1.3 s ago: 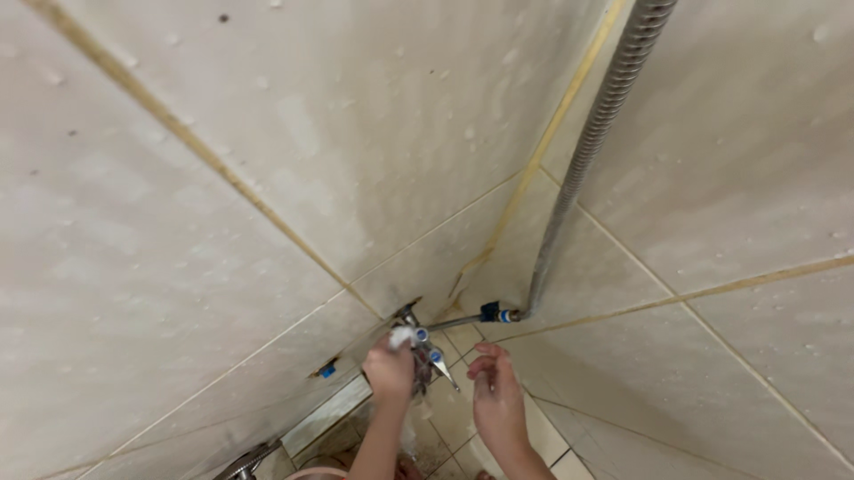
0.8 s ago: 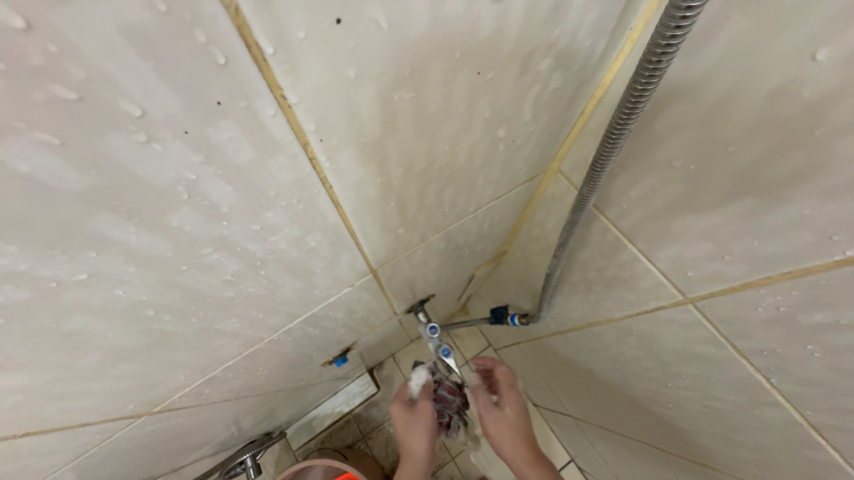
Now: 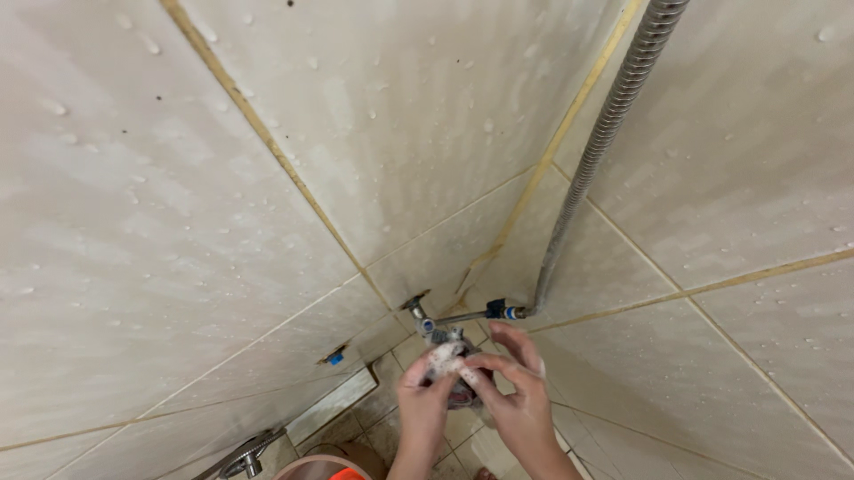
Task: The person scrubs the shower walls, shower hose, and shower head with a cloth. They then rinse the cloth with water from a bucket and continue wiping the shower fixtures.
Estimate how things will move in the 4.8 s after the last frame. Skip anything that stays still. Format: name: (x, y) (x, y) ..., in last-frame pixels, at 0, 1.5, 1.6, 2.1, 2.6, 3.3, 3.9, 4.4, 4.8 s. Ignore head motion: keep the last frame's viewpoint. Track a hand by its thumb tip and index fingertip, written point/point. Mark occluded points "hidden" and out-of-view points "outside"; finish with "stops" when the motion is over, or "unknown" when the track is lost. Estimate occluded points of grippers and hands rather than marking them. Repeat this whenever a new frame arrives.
gray and maroon striped cloth: (454, 368) (467, 351) (465, 359) (448, 354) (472, 374) (470, 368) (448, 358) (460, 368) (477, 351)
left hand: (458, 367)/(451, 347) (468, 369)/(467, 374) (465, 373)/(466, 377) (427, 363)/(435, 355) (445, 364)/(436, 354) (470, 374)/(465, 374) (415, 378)/(428, 374) (452, 368)/(439, 352) (458, 391)/(460, 354)
right hand: (469, 375)/(472, 361) (455, 337)/(449, 334) (466, 340)/(461, 335) (452, 371)/(444, 345) (455, 369)/(467, 355) (466, 351)/(465, 350) (449, 382)/(446, 353) (457, 374)/(471, 344) (468, 341)/(477, 343)

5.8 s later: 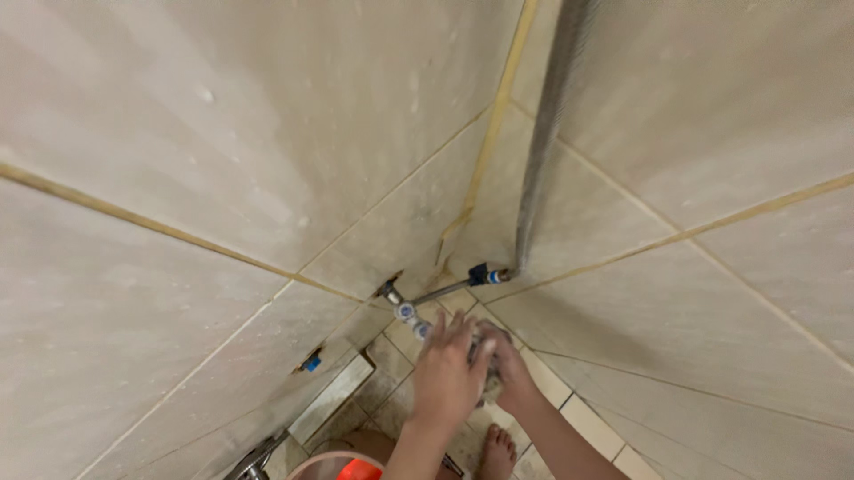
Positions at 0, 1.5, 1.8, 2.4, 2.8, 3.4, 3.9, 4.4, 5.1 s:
gray and maroon striped cloth: (488, 357) hidden (714, 370) hidden hidden hidden hidden hidden hidden

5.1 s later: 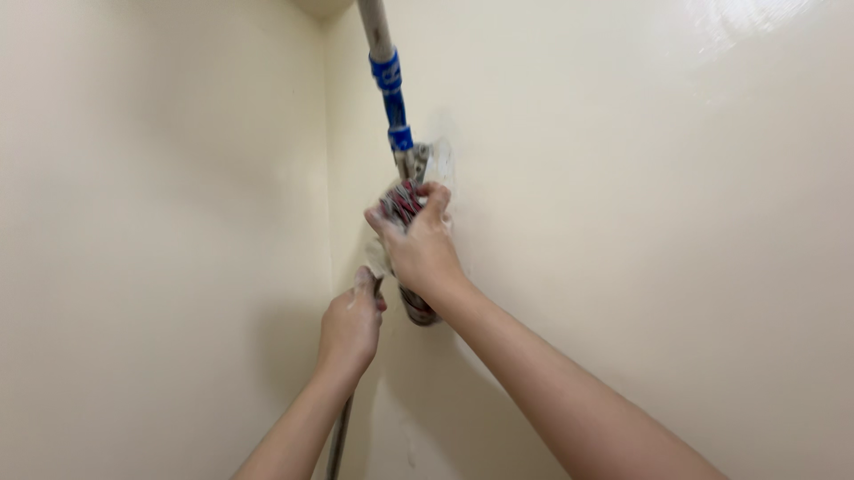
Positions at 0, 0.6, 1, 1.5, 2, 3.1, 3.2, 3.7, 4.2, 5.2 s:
gray and maroon striped cloth: (406, 233) (461, 169) (421, 92) (446, 150) (459, 143) (426, 169) (428, 181) (430, 184) (449, 46) outside
left hand: (362, 273)/(379, 317) (432, 227)/(434, 209) (398, 86)/(396, 71) (429, 93)/(411, 56) (416, 125)/(395, 97) (410, 136)/(389, 100) (404, 142)/(387, 104) (406, 103)/(377, 48) outside outside
right hand: (369, 215)/(425, 190) (453, 115)/(481, 105) (427, 121)/(417, 101) (439, 160)/(435, 156) (449, 161)/(445, 155) (430, 169)/(424, 155) (435, 173)/(424, 162) (438, 185)/(424, 169) (426, 41)/outside outside

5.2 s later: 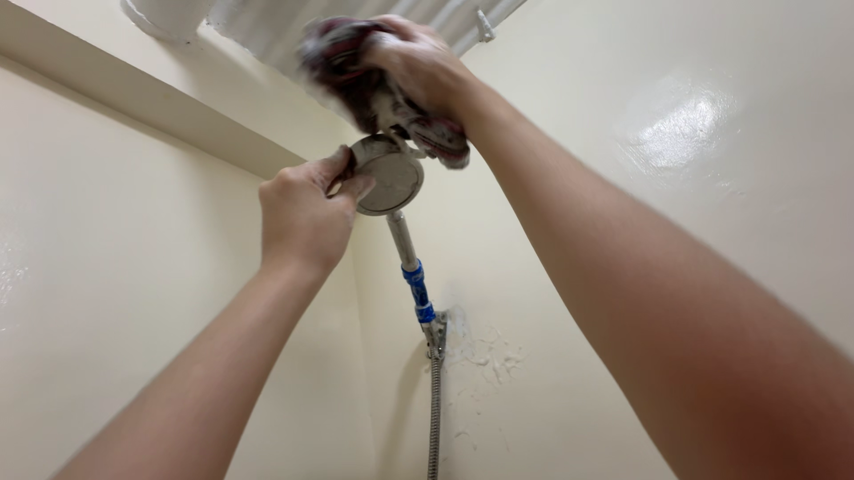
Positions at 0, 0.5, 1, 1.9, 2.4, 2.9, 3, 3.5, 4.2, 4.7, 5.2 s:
gray and maroon striped cloth: (374, 87) (302, 137) (301, 111) (298, 152) (334, 163) (389, 228) (375, 234) (348, 235) (378, 213) (361, 139) (414, 158)
left hand: (363, 178)/(346, 159) (387, 188)/(296, 137) (310, 137)/(248, 58) (312, 211)/(271, 189) (341, 205)/(321, 207) (328, 186)/(325, 192) (321, 171)/(323, 190) (319, 162)/(301, 188) (339, 159)/(301, 187) (376, 156)/(334, 197) (389, 146)/(321, 172)
right hand: (364, 66)/(349, 41) (325, 77)/(328, 80) (288, 81)/(282, 85) (325, 165)/(274, 134) (360, 150)/(309, 153) (383, 232)/(397, 211) (362, 241)/(388, 207) (346, 253)/(342, 215) (386, 229)/(361, 202) (385, 142)/(341, 127) (396, 154)/(382, 153)

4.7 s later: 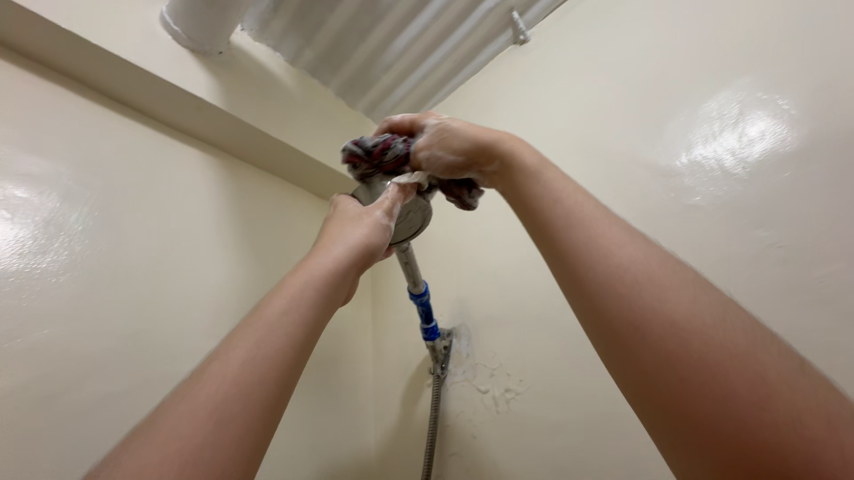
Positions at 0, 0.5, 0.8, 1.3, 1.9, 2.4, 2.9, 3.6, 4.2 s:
gray and maroon striped cloth: (398, 161) (445, 181) (469, 218) (448, 234) (428, 243) (421, 260) (411, 231) (416, 266) (500, 240)
left hand: (415, 179)/(369, 214) (428, 171)/(359, 189) (430, 170)/(366, 179) (416, 171)/(397, 186) (406, 171)/(396, 186) (406, 175)/(386, 191) (388, 179)/(366, 194) (392, 192)/(376, 207) (404, 235)/(377, 214)
right hand: (420, 165)/(380, 149) (428, 177)/(414, 174) (441, 195)/(415, 186) (439, 228)/(454, 212) (420, 259)/(438, 236) (411, 262)/(430, 238) (395, 253)/(412, 220) (415, 284)/(421, 257) (481, 236)/(511, 205)

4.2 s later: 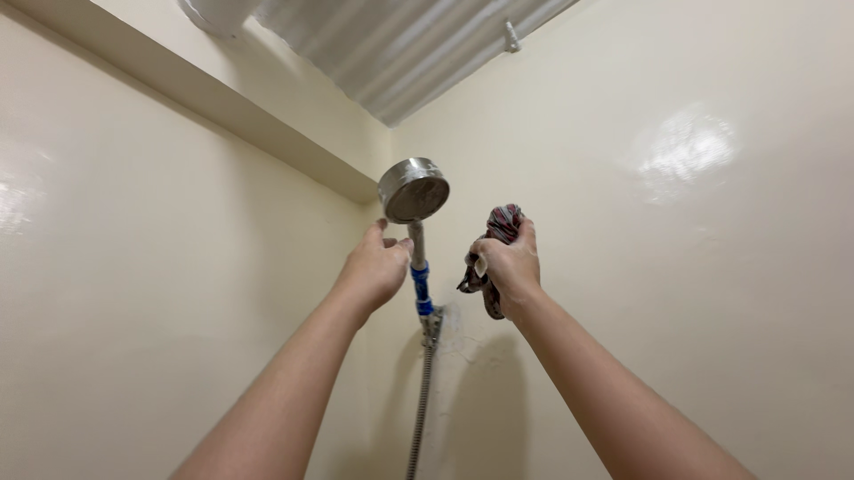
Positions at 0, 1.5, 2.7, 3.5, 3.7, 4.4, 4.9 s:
gray and maroon striped cloth: (496, 251) (426, 278) (470, 163) (440, 152) (464, 190) (403, 215) (410, 239)
left hand: (406, 241)/(379, 219) (405, 223)/(404, 219) (408, 203)/(393, 172) (398, 187)/(384, 193) (395, 188)/(384, 197) (375, 150)/(396, 175) (372, 184)/(369, 197)
right hand: (479, 246)/(508, 218) (405, 300)/(428, 277) (467, 169)/(419, 166) (405, 114)/(402, 140) (420, 143)/(409, 134) (390, 233)/(403, 231) (390, 249)/(411, 241)

